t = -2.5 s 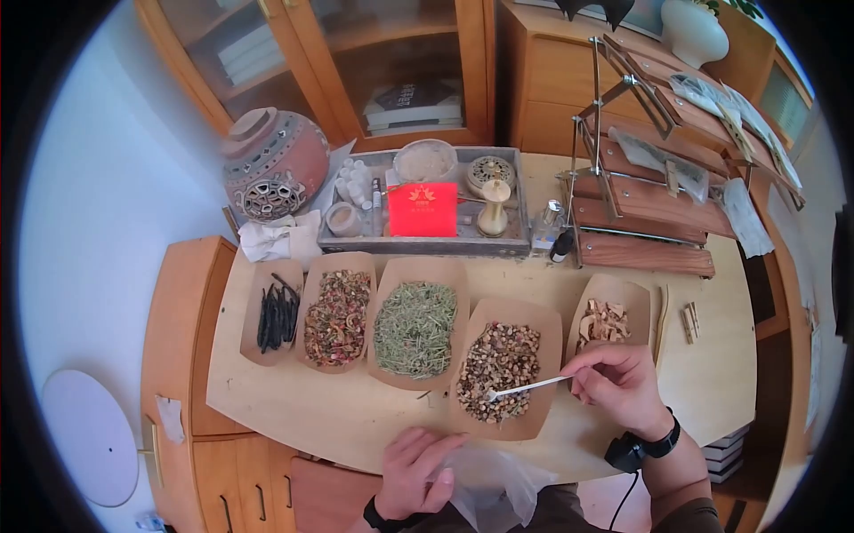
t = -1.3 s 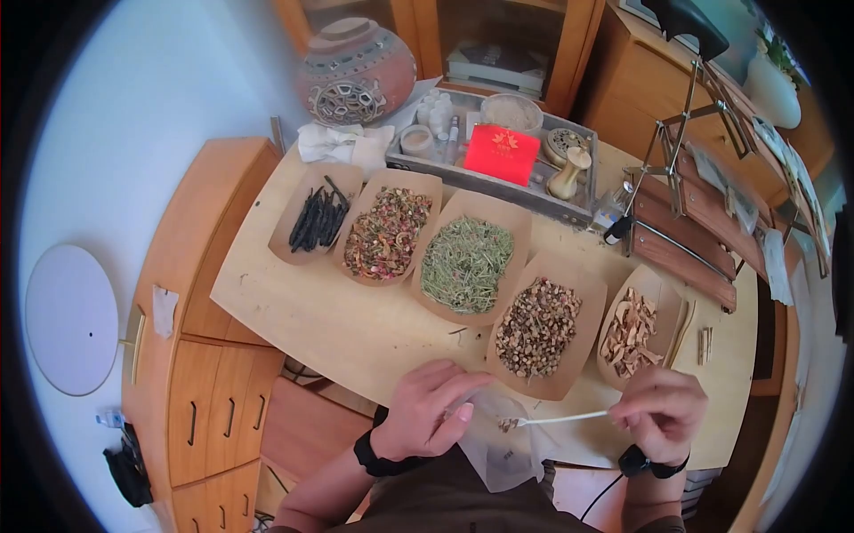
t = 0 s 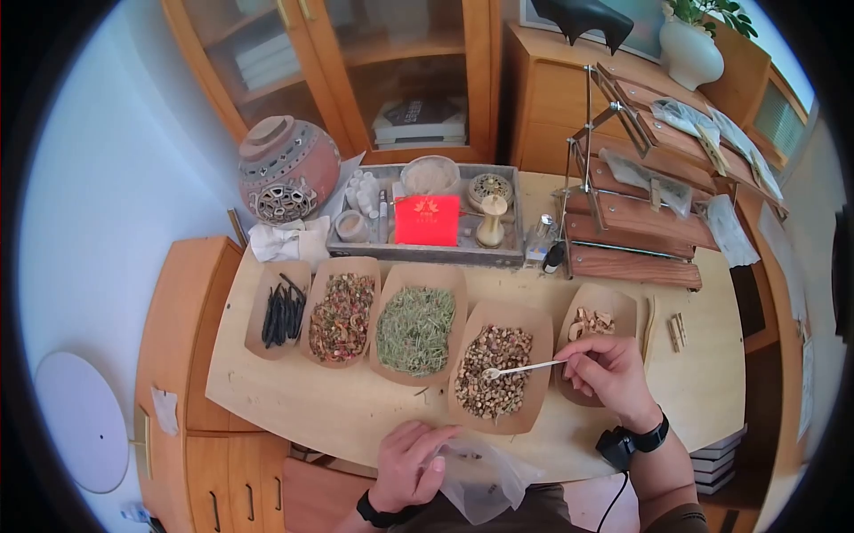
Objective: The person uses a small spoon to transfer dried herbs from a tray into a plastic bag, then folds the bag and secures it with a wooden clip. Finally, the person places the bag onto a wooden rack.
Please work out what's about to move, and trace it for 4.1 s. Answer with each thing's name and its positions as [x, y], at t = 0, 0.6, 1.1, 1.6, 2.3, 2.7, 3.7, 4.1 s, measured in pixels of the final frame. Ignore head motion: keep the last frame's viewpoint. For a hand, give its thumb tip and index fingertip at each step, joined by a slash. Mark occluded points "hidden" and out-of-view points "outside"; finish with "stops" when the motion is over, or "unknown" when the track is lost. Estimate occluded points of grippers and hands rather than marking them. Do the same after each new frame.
small white spoon: [526, 368] [529, 401] [520, 425] [519, 420] [508, 418] [506, 417] [527, 375] [522, 443]
right hand: [575, 360]/[560, 358] [584, 376]/[571, 376] [583, 398]/[566, 397] [583, 394]/[566, 394] [564, 397]/[548, 394] [557, 394]/[538, 391] [582, 360]/[570, 358] [580, 419]/[569, 420]

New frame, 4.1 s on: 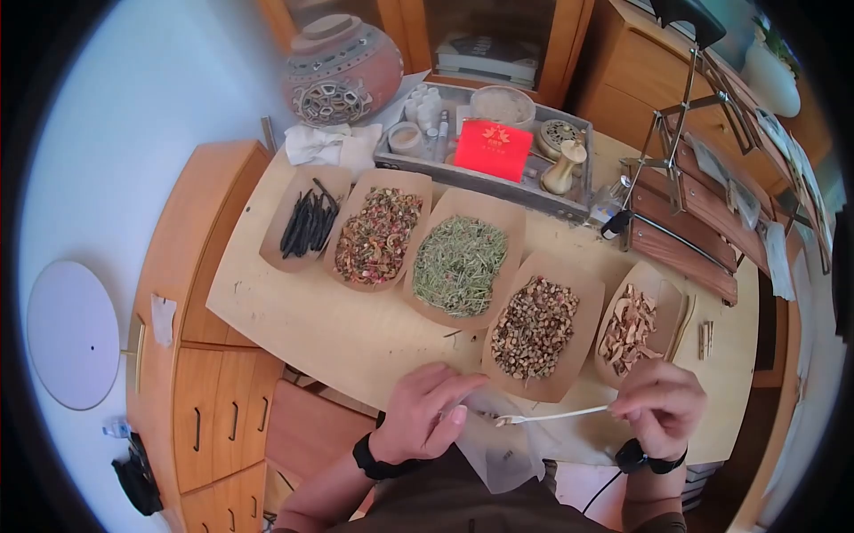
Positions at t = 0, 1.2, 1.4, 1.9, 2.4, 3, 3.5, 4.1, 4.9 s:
small white spoon: [555, 416] [580, 346] stops
translucent plastic bag: [502, 444] [491, 455] [499, 450] [545, 437] [700, 384] [708, 374] [707, 364] [705, 360] [702, 358]
left hand: [464, 410]/[481, 378] [455, 411]/[475, 397] [441, 400]/[471, 392] [486, 426]/[509, 391] [407, 403]/[424, 370] [377, 375]/[379, 357] [429, 397]/[412, 384] [449, 476]/[444, 461] [398, 357]/[393, 355]
right hand: [627, 403]/[616, 402] [622, 416]/[642, 377] [548, 484]/[567, 439] [579, 459]/[594, 436] [686, 432]/[694, 428] [691, 419]/[695, 419] [688, 409]/[694, 411] [690, 406]/[698, 407] [696, 420]/[707, 415]

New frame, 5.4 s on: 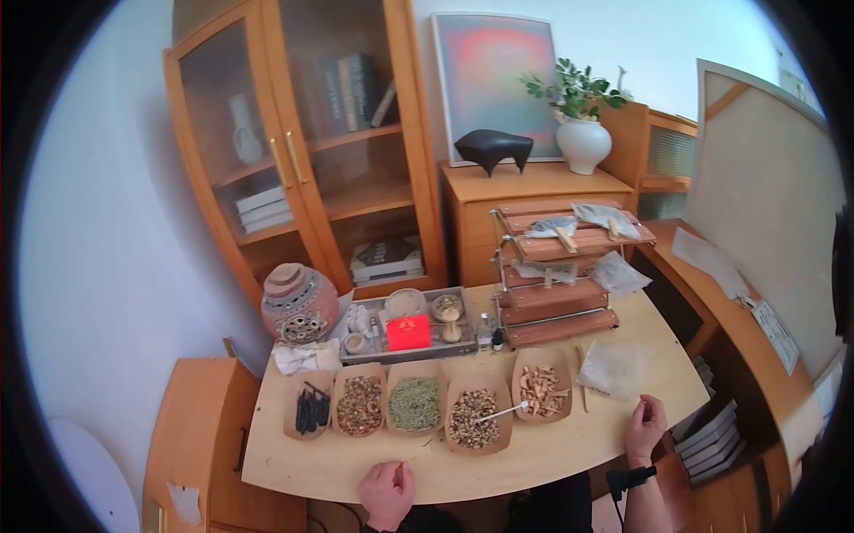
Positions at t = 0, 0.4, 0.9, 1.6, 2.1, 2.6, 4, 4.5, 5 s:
translucent plastic bag: [614, 369] [610, 368] [607, 367] [610, 364] [618, 359] [620, 359] [500, 466] stops
left hand: [405, 466]/[402, 470] [403, 465]/[400, 472] [400, 465]/[398, 470] [400, 466]/[399, 473] [442, 465]/[429, 459] [477, 456]/[466, 457] [463, 471]/[458, 442] [463, 476]/[475, 447] [465, 478]/[477, 443]
right hand: [643, 403]/[643, 398] [634, 395]/[644, 386] [632, 395]/[632, 393] [627, 398]/[630, 399] [632, 396]/[636, 397] [631, 398]/[634, 398] [548, 464]/[549, 460] [542, 455]/[542, 451] [537, 460]/[537, 456]

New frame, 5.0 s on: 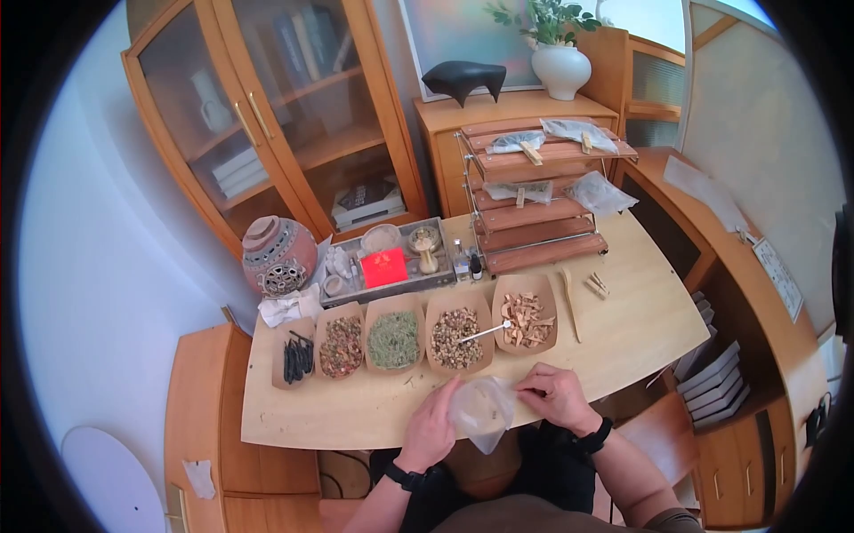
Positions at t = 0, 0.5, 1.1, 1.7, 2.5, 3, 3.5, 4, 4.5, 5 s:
translucent plastic bag: [482, 410] [485, 406] [482, 407] [484, 408] [483, 411] [493, 396] stops
left hand: [446, 416]/[454, 378] [465, 416]/[451, 377] [462, 417]/[449, 379] [465, 417]/[453, 381] [457, 422]/[443, 381] [451, 423]/[450, 393] [446, 413]/[451, 397] [444, 404]/[444, 393] [448, 405]/[452, 395] [441, 400]/[443, 391]

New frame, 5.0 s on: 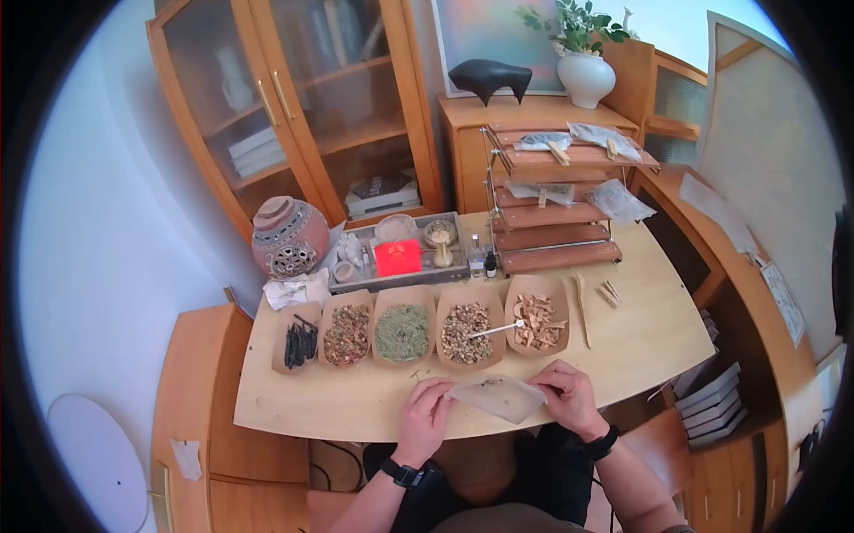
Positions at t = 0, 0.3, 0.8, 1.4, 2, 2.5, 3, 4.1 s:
small white spoon: [496, 329] [496, 329] [496, 329] [496, 329] [495, 330] [498, 332] [496, 331] [495, 302]
left hand: [448, 396]/[451, 387] [451, 396]/[456, 389] [457, 400]/[462, 390] [446, 403]/[453, 388] [456, 412]/[458, 394] [444, 406]/[450, 387] stops
right hand: [538, 388]/[530, 383] [539, 385]/[531, 379] [534, 389]/[526, 383] [547, 331]/[542, 318] [521, 310]/[519, 299] [528, 320]/[526, 313] [523, 325]/[516, 314] [518, 286]/[512, 285]

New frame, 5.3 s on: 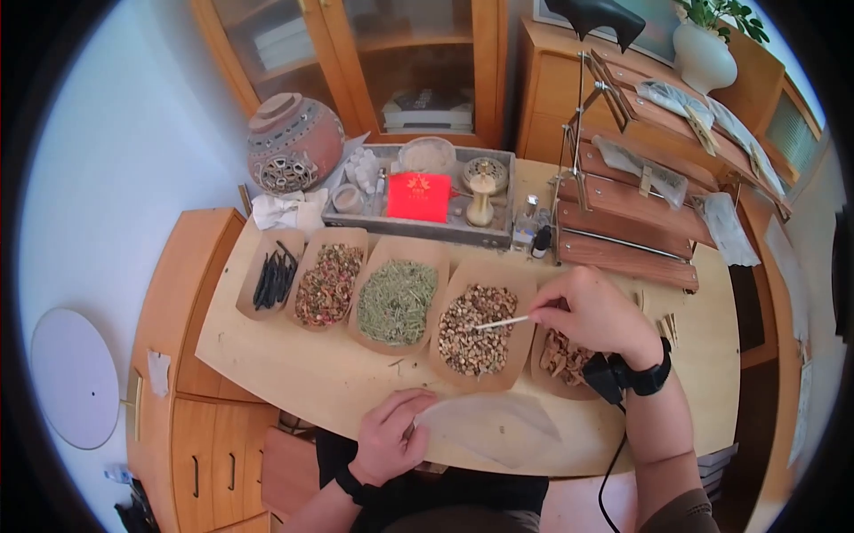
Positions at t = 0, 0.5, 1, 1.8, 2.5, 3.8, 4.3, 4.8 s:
small white spoon: [504, 322] [507, 312] [518, 294] [510, 304] [508, 302] [539, 355] [550, 287] [534, 310]
translucent plastic bag: [490, 426] [491, 421] [488, 419] [478, 402] [478, 398] [477, 391] stops
left hand: [417, 421]/[432, 401] [420, 416]/[430, 403] [418, 412]/[426, 402] [423, 408]/[420, 401] stops
right hand: [541, 318]/[536, 312] [549, 298]/[545, 296] [561, 280]/[558, 275] [546, 301]/[540, 293] [546, 290]/[544, 288] [592, 338]/[601, 328] [604, 275]/[606, 269] [565, 296]/[567, 295]

